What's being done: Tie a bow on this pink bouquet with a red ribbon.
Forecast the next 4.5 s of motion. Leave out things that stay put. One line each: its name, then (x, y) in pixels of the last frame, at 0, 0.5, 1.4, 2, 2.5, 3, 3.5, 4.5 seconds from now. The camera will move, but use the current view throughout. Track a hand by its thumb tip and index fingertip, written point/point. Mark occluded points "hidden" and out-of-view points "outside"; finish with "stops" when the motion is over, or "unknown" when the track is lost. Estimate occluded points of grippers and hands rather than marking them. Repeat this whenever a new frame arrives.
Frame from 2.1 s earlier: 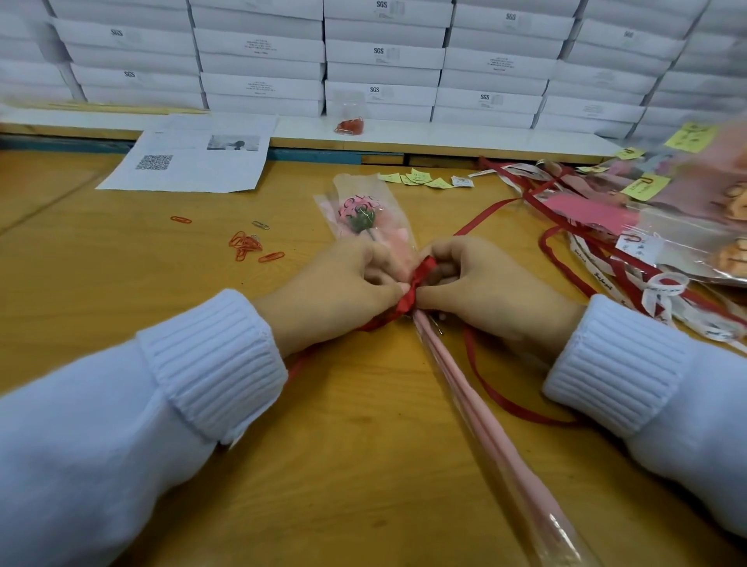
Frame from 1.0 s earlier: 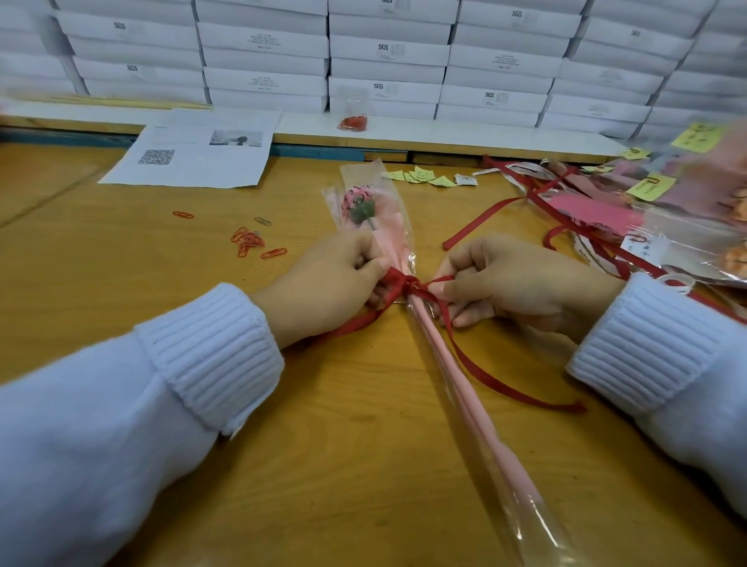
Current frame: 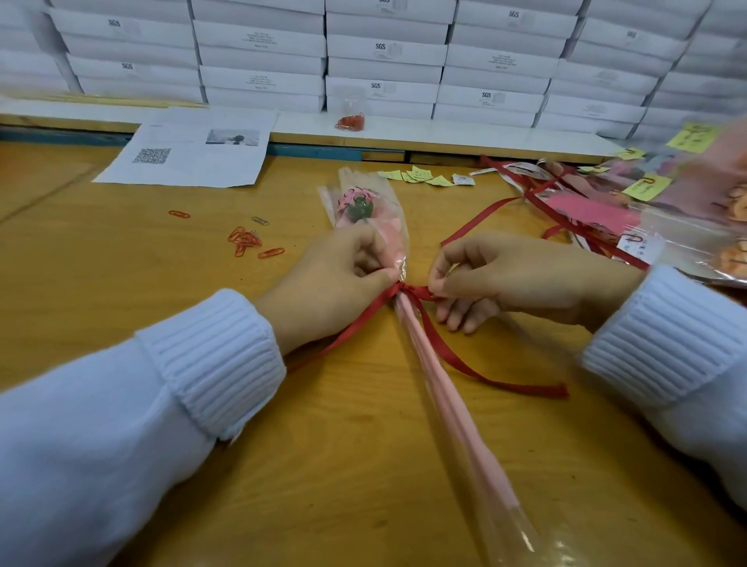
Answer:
pink rose bouquet in clear wrap: (402, 292) (411, 306) (411, 312) (418, 309) (415, 304) (411, 299) (406, 286) (410, 284)
red ribbon: (402, 288) (403, 297) (398, 305) (413, 302) (411, 298) (408, 295) (404, 282) (406, 277)
left hand: (402, 271)/(400, 267) (413, 272)/(410, 259) (392, 278)/(400, 271) (396, 258)/(403, 286) (397, 272)/(409, 288) (376, 267)/(392, 264) (386, 262)/(388, 257) (403, 270)/(406, 260)
right hand: (425, 292)/(420, 296) (397, 305)/(397, 293) (404, 310)/(399, 310) (422, 299)/(412, 298) (417, 292)/(416, 293) (424, 299)/(419, 284) (432, 276)/(431, 258) (406, 273)/(413, 285)

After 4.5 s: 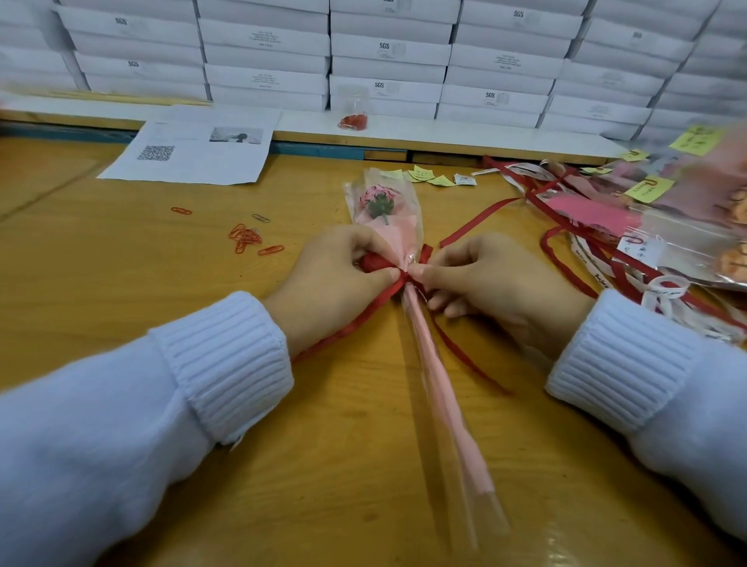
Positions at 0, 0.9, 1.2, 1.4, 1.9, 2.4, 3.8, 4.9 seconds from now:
pink rose bouquet in clear wrap: (407, 283) (425, 309) (423, 288) (418, 290) (408, 288) (409, 288) (404, 293) (407, 285)
red ribbon: (404, 276) (424, 302) (421, 285) (415, 287) (408, 283) (409, 282) (405, 290) (415, 283)
left hand: (401, 268)/(404, 259) (423, 301)/(455, 253) (410, 277)/(415, 268) (406, 283)/(404, 284) (406, 261)/(400, 270) (411, 263)/(416, 273) (409, 272)/(406, 284) (425, 266)/(413, 256)
right hand: (404, 272)/(411, 283) (412, 263)/(419, 273) (427, 247)/(430, 262) (417, 264)/(421, 270) (409, 277)/(415, 282) (409, 275)/(416, 279) (406, 285)/(404, 287) (407, 270)/(402, 271)

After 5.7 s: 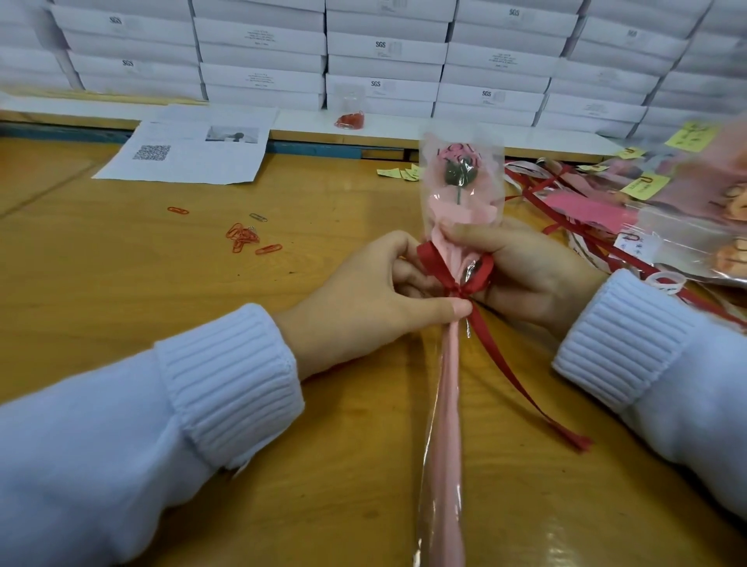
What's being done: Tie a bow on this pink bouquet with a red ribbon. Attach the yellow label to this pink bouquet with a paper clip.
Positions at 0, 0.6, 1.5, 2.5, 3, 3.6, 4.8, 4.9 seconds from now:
pink rose bouquet in clear wrap: (455, 292) (474, 348) (507, 414) (519, 444) (539, 460) (541, 445) (505, 401) (507, 402)
red ribbon: (456, 291) (494, 371) (594, 541) (648, 537) (689, 555) (682, 537) hidden hidden
yellow handwritten label: hidden hidden hidden hidden hidden hidden (456, 186) (465, 200)
left hand: (476, 308)/(444, 273) (367, 202)/(370, 226) (351, 199)/(338, 189) (377, 230)/(370, 245) (393, 247)/(383, 270) (398, 246)/(393, 269) (383, 247)/(382, 259) (383, 247)/(381, 261)
right hand: (437, 231)/(419, 227) (430, 301)/(418, 302) (441, 313)/(446, 302) (479, 320)/(489, 320) (512, 342)/(513, 336) (480, 195)/(475, 198) (456, 181)/(459, 179) (463, 169)/(463, 172)

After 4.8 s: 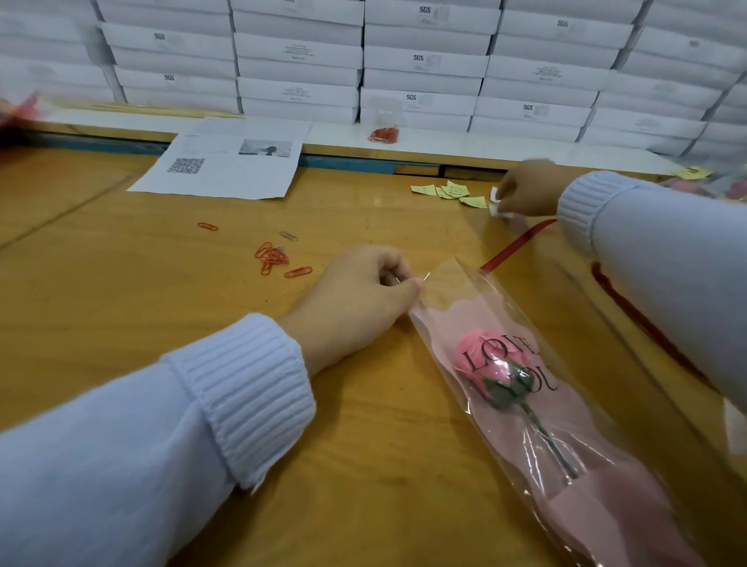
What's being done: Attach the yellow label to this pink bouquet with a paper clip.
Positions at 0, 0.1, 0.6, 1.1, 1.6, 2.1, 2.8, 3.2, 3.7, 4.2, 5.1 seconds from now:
pink rose bouquet in clear wrap: (566, 468) (569, 469) (573, 475) (578, 478) (598, 499) (600, 510) (624, 533) (631, 547) (616, 523) (607, 506) (618, 526)
yellow handwritten label: (497, 206) (506, 221) (498, 232) (450, 213) (435, 281) (444, 294) (463, 300) (472, 304) (466, 303) (459, 292) (459, 273)
left hand: (423, 275)/(422, 289) (422, 276)/(420, 290) (425, 275)/(424, 289) (431, 275)/(428, 291) (418, 241)/(430, 282) (438, 258)/(443, 290) (469, 250)/(467, 289) (470, 256)/(473, 290) (465, 257)/(469, 289) (461, 255)/(462, 289) (481, 295)/(493, 285)
right hand: (497, 201)/(500, 198) (506, 188)/(505, 191) (492, 219)/(517, 226) (460, 217)/(449, 207) (458, 279)/(435, 237) (464, 266)/(450, 226) (471, 264)/(474, 278) (481, 267)/(488, 281) (472, 274)/(463, 293) (459, 303)/(451, 308) (486, 257)/(476, 251)

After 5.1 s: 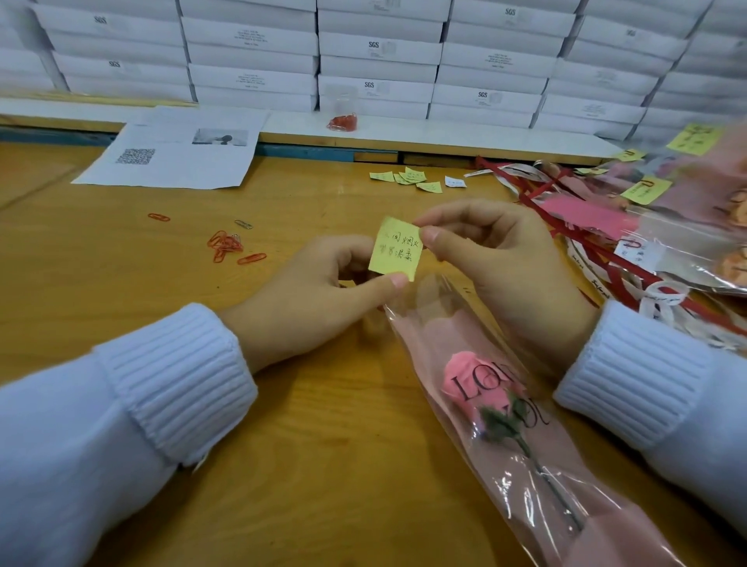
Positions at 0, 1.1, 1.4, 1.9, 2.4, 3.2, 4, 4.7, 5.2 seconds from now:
yellow handwritten label: (397, 249) (403, 281) (405, 284) (406, 290) (408, 294) (403, 300) stops
left hand: (415, 268)/(429, 259) (394, 242)/(400, 275) (395, 250)/(396, 280) (395, 270)/(397, 267) (396, 279)/(397, 283) stops
right hand: (422, 233)/(411, 228) (409, 266)/(389, 250) (407, 266)/(389, 259) (405, 269)/(398, 266) (406, 270)/(400, 275) (407, 279)/(398, 278) stops

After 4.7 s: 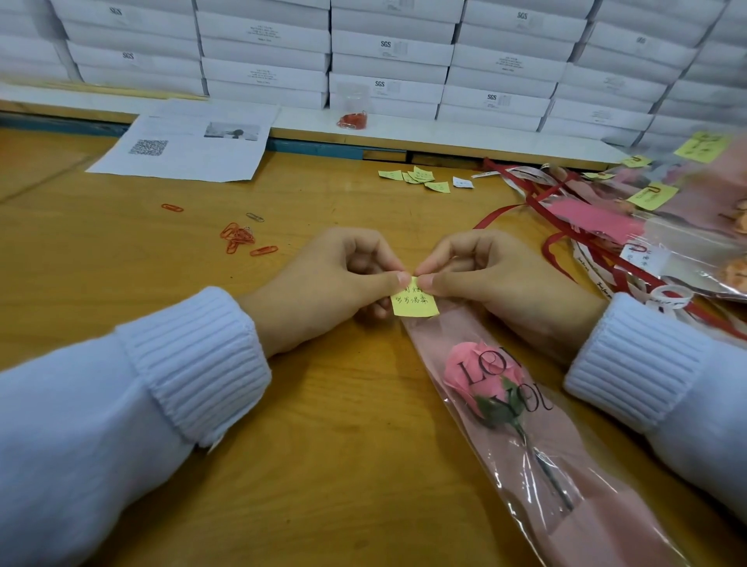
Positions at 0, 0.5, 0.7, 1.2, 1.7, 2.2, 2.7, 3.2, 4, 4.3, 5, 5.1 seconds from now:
red paper clip: (264, 250) (264, 250) (264, 250) (286, 244) (311, 237) (340, 229) (387, 236) (405, 271) (403, 271) (406, 281) stops
left hand: (411, 278)/(407, 281) (411, 278)/(407, 279) (412, 275)/(406, 279) (370, 236)/(369, 222) (282, 242)/(274, 244) (345, 207)/(350, 218) (378, 227)/(385, 221) (404, 259)/(412, 264) (404, 259)/(405, 251) (407, 262)/(413, 274) (407, 269)/(401, 273) (405, 270)/(406, 273)
right hand: (418, 284)/(413, 280) (419, 279)/(408, 279) (417, 278)/(408, 277) (417, 281)/(412, 281) (416, 283)/(411, 282) (416, 282)/(411, 283) (412, 271)/(410, 264) (402, 283)/(405, 267) (404, 281)/(408, 276) (407, 279)/(408, 275) (412, 274)/(410, 269) (411, 273)/(407, 268)

